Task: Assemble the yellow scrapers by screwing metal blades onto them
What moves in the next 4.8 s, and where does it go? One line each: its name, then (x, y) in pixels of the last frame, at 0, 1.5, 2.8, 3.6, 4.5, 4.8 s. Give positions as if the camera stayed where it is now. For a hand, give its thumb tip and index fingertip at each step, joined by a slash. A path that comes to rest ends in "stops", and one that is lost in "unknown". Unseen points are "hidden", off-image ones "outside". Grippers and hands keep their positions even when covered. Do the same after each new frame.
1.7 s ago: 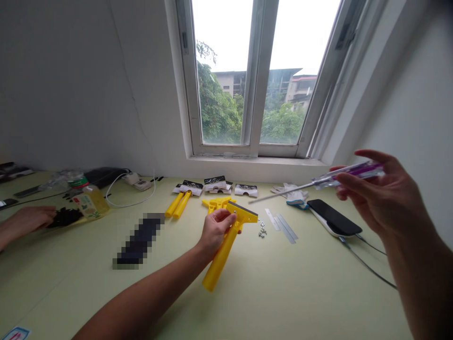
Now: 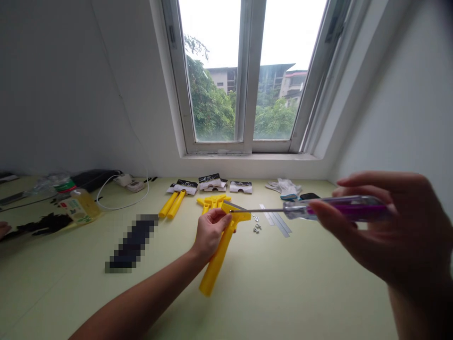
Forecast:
yellow scraper with metal blade: (222, 244) (211, 223) (204, 218) (203, 220) (202, 220) (198, 220)
purple-handled screwdriver: (311, 210) (270, 189) (268, 188) (263, 189) stops
left hand: (233, 214)/(232, 214) (217, 194)/(214, 192) (211, 191)/(207, 187) (210, 192)/(206, 189) stops
right hand: (315, 206)/(343, 182) (290, 195)/(287, 179) (291, 190)/(288, 178) (281, 196)/(281, 184) (284, 203)/(282, 189) (276, 196)/(280, 189)

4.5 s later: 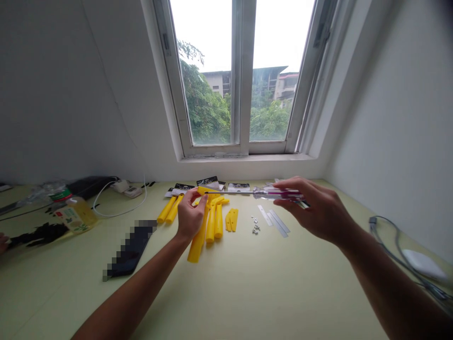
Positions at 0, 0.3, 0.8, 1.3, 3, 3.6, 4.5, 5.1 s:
yellow scraper with metal blade: (200, 224) (196, 224) (193, 216) (209, 219) (207, 228) (213, 237) (221, 237) (228, 244)
purple-handled screwdriver: (260, 193) (260, 192) (271, 187) (284, 204) hidden (289, 217) stops
left hand: (207, 196)/(204, 191) (204, 196)/(202, 192) (201, 192)/(196, 186) (214, 193)/(210, 194) (213, 196)/(210, 200) (220, 204)/(217, 207) (227, 220)/(225, 209) (234, 220)/(237, 211)
right hand: (279, 203)/(277, 190) (272, 198)/(275, 190) (270, 192)/(272, 187) (305, 213)/(322, 189) unknown

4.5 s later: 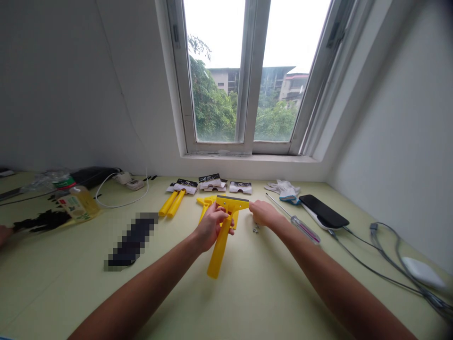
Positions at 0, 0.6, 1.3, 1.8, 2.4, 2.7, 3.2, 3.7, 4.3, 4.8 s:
yellow scraper with metal blade: (223, 233) (230, 241) (227, 251) (228, 250) (228, 250) (228, 250) (227, 252) (224, 245) (228, 239) (232, 244)
small metal nut: hidden (258, 205) (243, 221) hidden hidden hidden hidden hidden hidden hidden
left hand: (230, 217)/(228, 206) (238, 217)/(240, 209) (252, 234)/(248, 216) (250, 235)/(248, 216) (249, 236)/(249, 223) (250, 237)/(249, 225) (250, 231)/(247, 226) (238, 218)/(240, 220) (237, 214)/(244, 211) (240, 218)/(248, 214)
right hand: (251, 215)/(251, 212) (259, 204)/(258, 202) (248, 221)/(248, 222) (245, 218)/(244, 205) (246, 221)/(240, 213) (246, 222)/(238, 216) (244, 226)/(237, 218) (262, 220)/(259, 221) (265, 231)/(264, 232) (262, 230)/(262, 233)

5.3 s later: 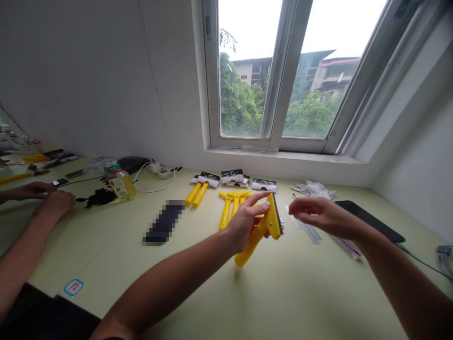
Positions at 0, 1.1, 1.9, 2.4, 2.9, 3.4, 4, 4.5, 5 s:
yellow scraper with metal blade: (258, 232) (266, 229) (265, 231) (264, 230) (258, 229) (254, 223) (255, 232) (264, 248) (264, 248)
purple-handled screwdriver: (331, 233) (331, 233) (331, 233) (331, 233) (331, 233) (358, 210) (396, 178) (448, 202) (433, 204)
small metal screw: (290, 212) (285, 203) hidden hidden hidden hidden (267, 197) (281, 212) (282, 212)
left hand: (271, 206)/(274, 198) (270, 203)/(280, 199) (265, 201)/(278, 200) (267, 198)/(276, 202) (256, 200)/(264, 200) (261, 195)/(257, 198) (265, 198)/(263, 200) (278, 213)/(275, 213) (280, 215)/(276, 213)
right hand: (294, 218)/(292, 220) (291, 206)/(285, 205) (286, 205)/(282, 201) (286, 203)/(288, 197) (286, 201)/(281, 192) unknown

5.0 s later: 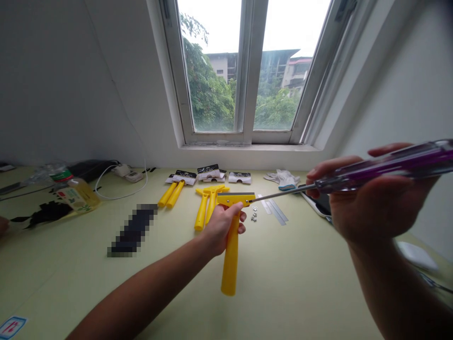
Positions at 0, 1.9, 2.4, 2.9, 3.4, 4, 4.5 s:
yellow scraper with metal blade: (232, 238) (223, 227) (219, 219) (218, 220) (216, 218) stops
purple-handled screwdriver: (347, 178) (298, 186) (292, 181) (287, 183) (287, 186) (276, 189) (273, 186)
small metal screw: (248, 201) (232, 193) hidden hidden hidden hidden hidden
left hand: (246, 204)/(244, 203) (233, 194)/(228, 197) (226, 189)/(223, 194) (223, 188)/(221, 194) stops
right hand: (395, 175)/(388, 162) (313, 194)/(340, 155) (305, 182)/(316, 158) (301, 180)/(306, 166) (309, 176)/(309, 150) (298, 186)/(299, 164) (294, 191)/(296, 166)

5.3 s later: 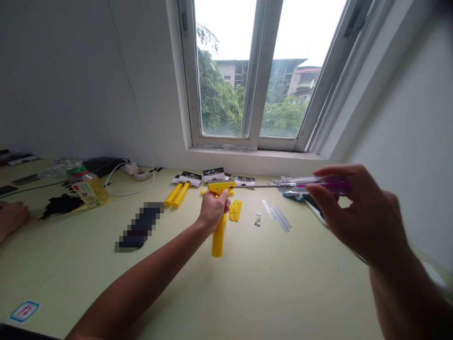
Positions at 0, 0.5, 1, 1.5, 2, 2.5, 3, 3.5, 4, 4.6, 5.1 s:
yellow scraper with metal blade: (220, 218) (218, 217) (215, 207) (210, 202) (219, 204) (220, 204) (221, 211) (214, 190) (231, 196) (232, 203) (238, 214)
purple-handled screwdriver: (294, 186) (289, 182) (293, 175) (324, 175) (303, 206) (300, 220) stops
black and white packaging card: (244, 181) (244, 181) (244, 181) (244, 181) (244, 181) (244, 181) (241, 195) (236, 222) (239, 225) (232, 212) (241, 216)
left hand: (230, 190)/(228, 194) (229, 190)/(227, 197) (226, 180)/(226, 180) (218, 175)/(217, 177) (217, 184)/(221, 184) (225, 185)/(215, 176) (230, 191)/(222, 187) (215, 168)/(208, 162) (232, 180)/(222, 171) (232, 186)/(228, 185) (237, 195)/(231, 183)
right hand: (305, 192)/(311, 174) (301, 188)/(307, 178) (309, 176)/(313, 170) (346, 177)/(355, 170) (310, 211)/(317, 211) (273, 196)/(274, 196) unknown

